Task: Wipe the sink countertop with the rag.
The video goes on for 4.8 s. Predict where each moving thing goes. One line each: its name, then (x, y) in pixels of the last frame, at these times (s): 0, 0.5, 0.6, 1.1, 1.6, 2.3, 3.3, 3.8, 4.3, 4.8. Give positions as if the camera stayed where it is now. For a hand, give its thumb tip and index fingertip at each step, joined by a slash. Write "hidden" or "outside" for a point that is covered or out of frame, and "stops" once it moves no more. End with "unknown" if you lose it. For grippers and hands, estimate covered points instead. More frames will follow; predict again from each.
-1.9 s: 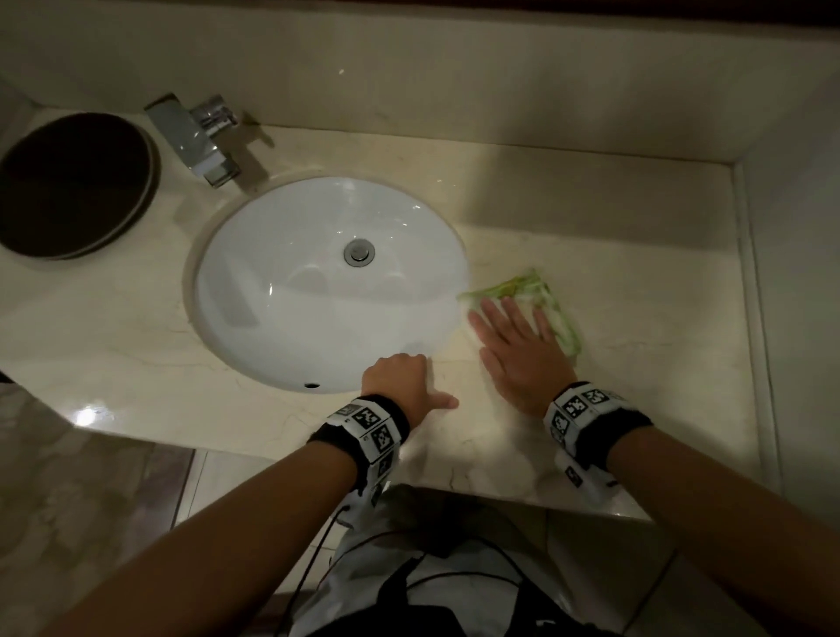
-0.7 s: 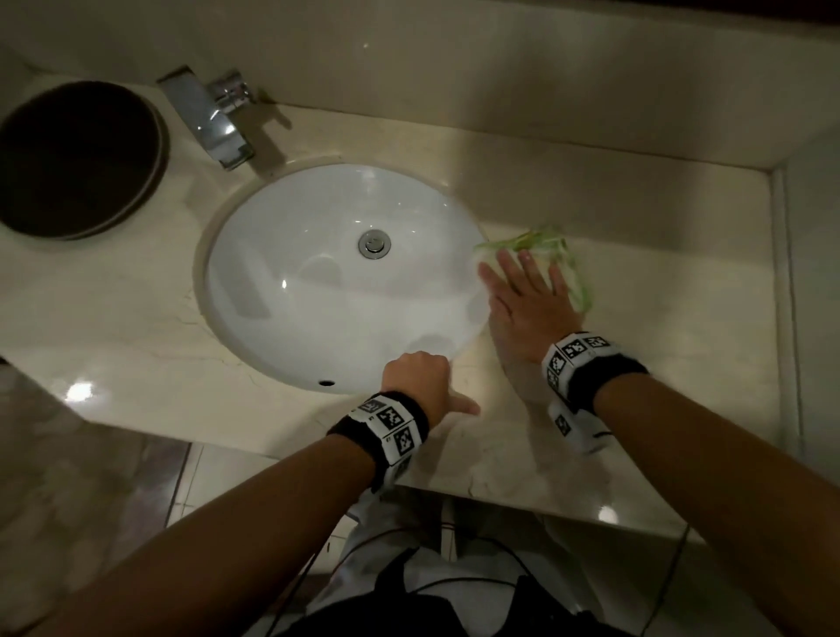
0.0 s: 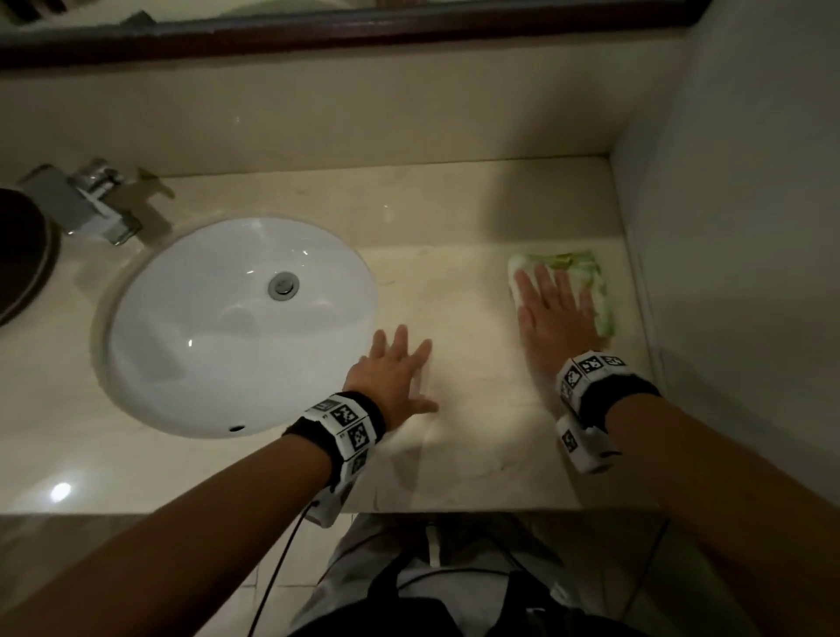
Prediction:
white rag with green trim: (562, 293) (490, 284) (459, 286) (546, 285) (593, 282) (492, 267) (517, 256) (439, 298) (408, 244) (410, 273)
left hand: (438, 404)/(428, 334) (439, 411)/(427, 336) (439, 413)/(427, 337) (438, 412)/(428, 338) (440, 412)/(426, 337) (440, 412)/(428, 338) (433, 399)/(428, 337) (367, 374)/(368, 336) stops
right hand: (525, 308)/(520, 270) (439, 303)/(437, 270) (415, 309)/(406, 277) (508, 305)/(511, 263) (552, 290)/(563, 257) (459, 289)/(455, 254) (467, 269)/(485, 236) (413, 346)/(407, 314) (381, 274)/(375, 241) (381, 316)/(382, 287)

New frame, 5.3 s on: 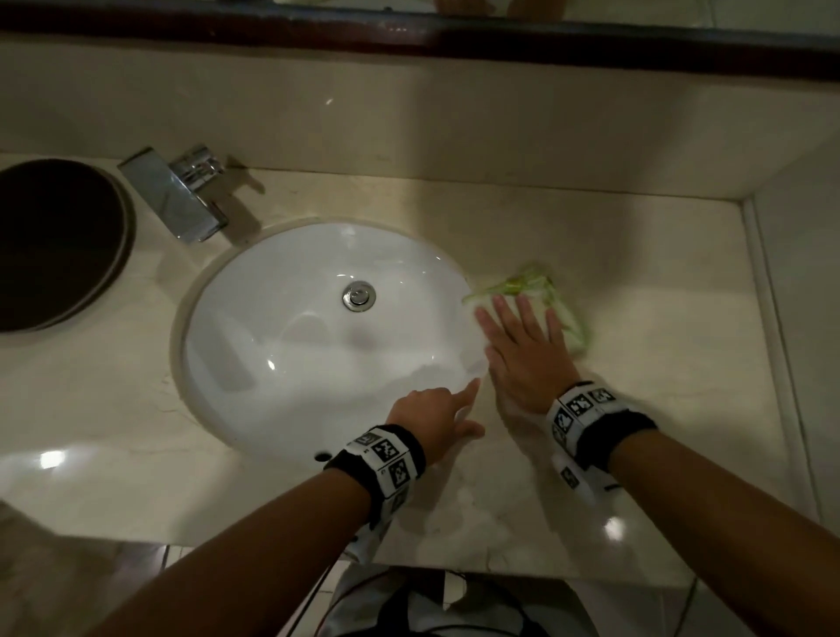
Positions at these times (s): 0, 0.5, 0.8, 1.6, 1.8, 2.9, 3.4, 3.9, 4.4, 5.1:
white rag with green trim: (525, 315) (520, 264) (634, 272) (583, 276) (589, 275) (629, 268) (668, 259) (684, 242) (600, 237) (709, 238)
left hand: (486, 423)/(478, 376) (489, 407)/(484, 367) (562, 395)/(544, 334) (567, 394)/(544, 329) stops
right hand: (491, 346)/(482, 309) (487, 292)/(479, 256) (593, 296)/(590, 260) (548, 307)/(535, 267) (556, 305)/(544, 266) (584, 284)/(588, 240) (628, 267)/(632, 232) (637, 250)/(645, 218) (568, 258)/(560, 220) (665, 255)/(670, 222)

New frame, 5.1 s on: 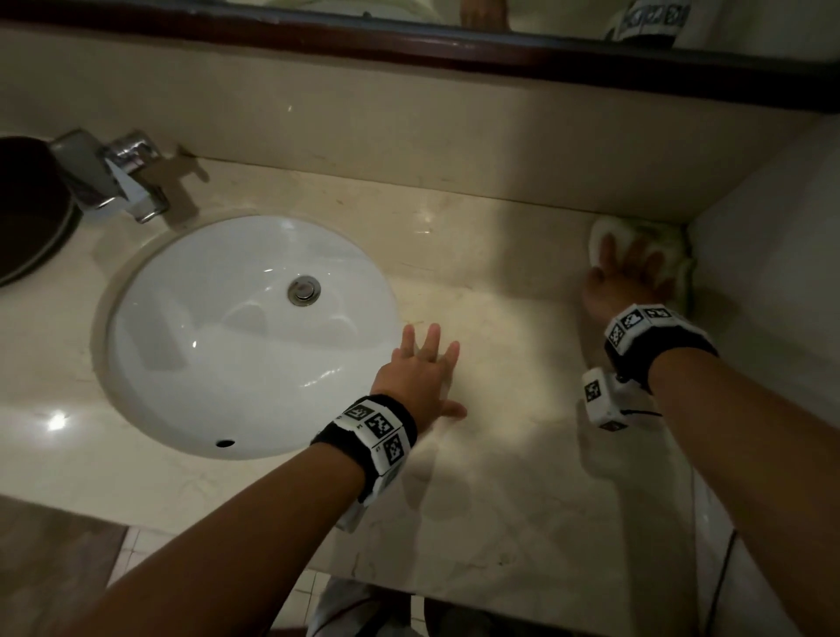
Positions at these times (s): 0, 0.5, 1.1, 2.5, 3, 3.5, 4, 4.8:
white rag with green trim: (639, 260) (532, 329) (433, 331) (379, 211) (446, 248) (346, 222) (230, 189) (405, 275)
left hand: (466, 410)/(454, 338) (449, 392)/(449, 337) (314, 334)/(337, 310) (258, 283)/(272, 272) (273, 298)/(290, 285) (182, 317)/(206, 309) (73, 304)/(103, 298) (165, 331)/(191, 325)
right hand: (593, 274)/(605, 241) (488, 346)/(499, 306) (394, 346)/(406, 312) (350, 236)/(353, 199) (407, 266)/(430, 231) (314, 240)/(332, 205) (207, 225)/(200, 178) (371, 296)/(394, 255)

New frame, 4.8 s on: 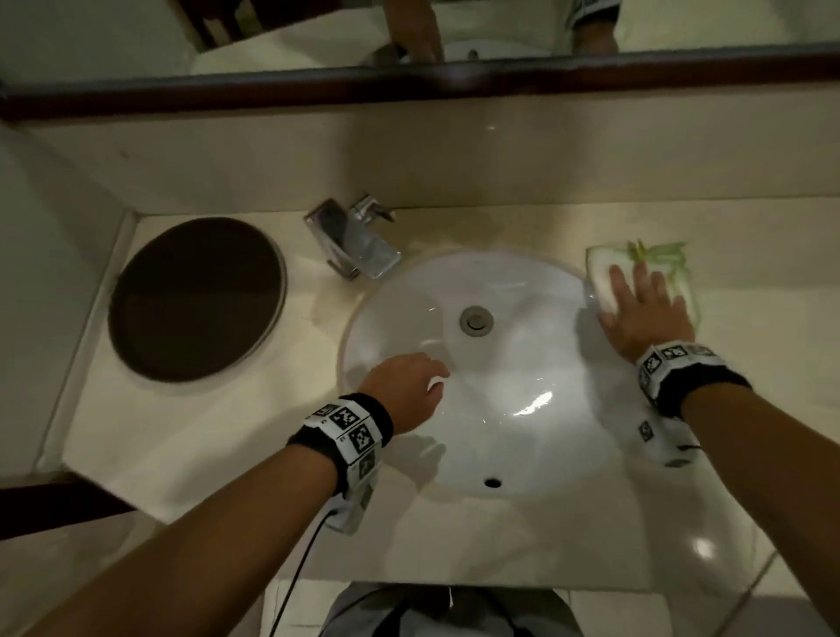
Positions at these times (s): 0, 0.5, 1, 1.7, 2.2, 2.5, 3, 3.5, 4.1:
white rag with green trim: (640, 285) (677, 346) (538, 344) (314, 407) (304, 384) (319, 320) (311, 355) (307, 408) (310, 369)
left hand: (443, 379)/(450, 369) (474, 391)/(479, 382) (381, 405)/(389, 394) (226, 428)/(242, 408) (214, 439)/(226, 397) (221, 440)/(232, 398) (221, 448)/(233, 398) stops
right hand: (603, 312)/(616, 269) (639, 376)/(644, 325) (546, 374)/(547, 341) (275, 457)/(292, 415) (284, 418)/(277, 376) (286, 349)/(282, 312) (282, 396)/(280, 357) (284, 462)/(264, 433) (288, 419)/(280, 379)

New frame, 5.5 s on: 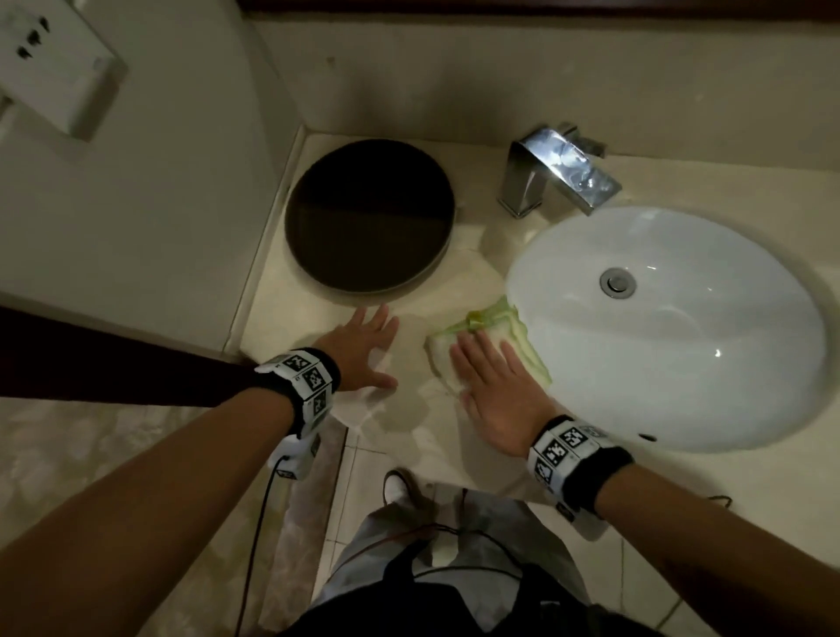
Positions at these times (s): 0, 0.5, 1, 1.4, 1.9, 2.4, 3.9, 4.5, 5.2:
white rag with green trim: (487, 347) (485, 409) (499, 394) (415, 425) (440, 334) (382, 382) (450, 330) (476, 278) (478, 285)
round dark brown tray: (370, 215) (370, 215) (370, 215) (370, 215) (370, 215) (370, 215) (370, 215) (367, 218) (337, 333)
left hand: (397, 386)/(396, 316) (391, 395)/(396, 319) (388, 382)/(395, 325) (357, 386)/(371, 350) (304, 398)/(322, 371) (288, 401)/(306, 370) (368, 316)/(378, 287) (403, 268)/(387, 234) (378, 389)/(357, 346)
right hand: (462, 390)/(456, 345) (448, 452)/(454, 404) (456, 410)/(474, 367) (377, 473)/(381, 428) (407, 354)/(422, 314) (355, 428)/(357, 387) (426, 363)/(422, 322) (448, 306)/(447, 269) (449, 312)/(450, 281)

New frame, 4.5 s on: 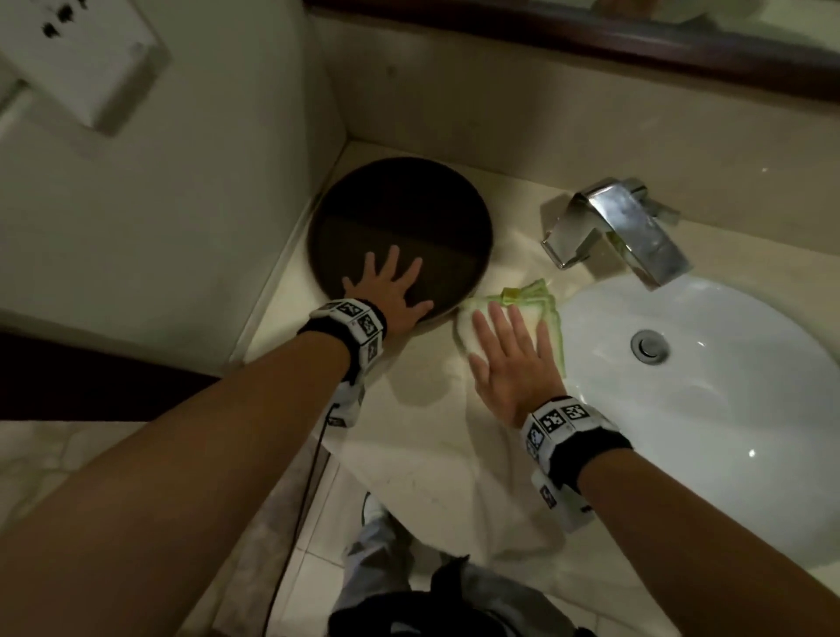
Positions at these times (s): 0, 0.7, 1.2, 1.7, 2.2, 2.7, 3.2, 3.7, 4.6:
white rag with green trim: (511, 330) (511, 337) (504, 354) (485, 321) (435, 265) (503, 327) (436, 297) (325, 264) (456, 314)
round dark brown tray: (400, 242) (350, 366) (343, 417) (347, 414) (348, 418) (341, 423) (340, 428) (346, 428) (337, 431)
left hand: (432, 304)/(419, 262) (386, 435)/(370, 381) (369, 425)/(347, 357) (379, 407)/(357, 339) (379, 412)/(358, 342) (374, 419)/(357, 346) (373, 423)/(356, 351) stops
right hand: (476, 355)/(479, 312) (476, 362)/(480, 324) (475, 393)/(474, 356) (456, 358)/(446, 321) (413, 300)/(402, 267) (488, 373)/(473, 341) (421, 339)/(400, 307) (321, 310)/(292, 287) (449, 364)/(421, 333)

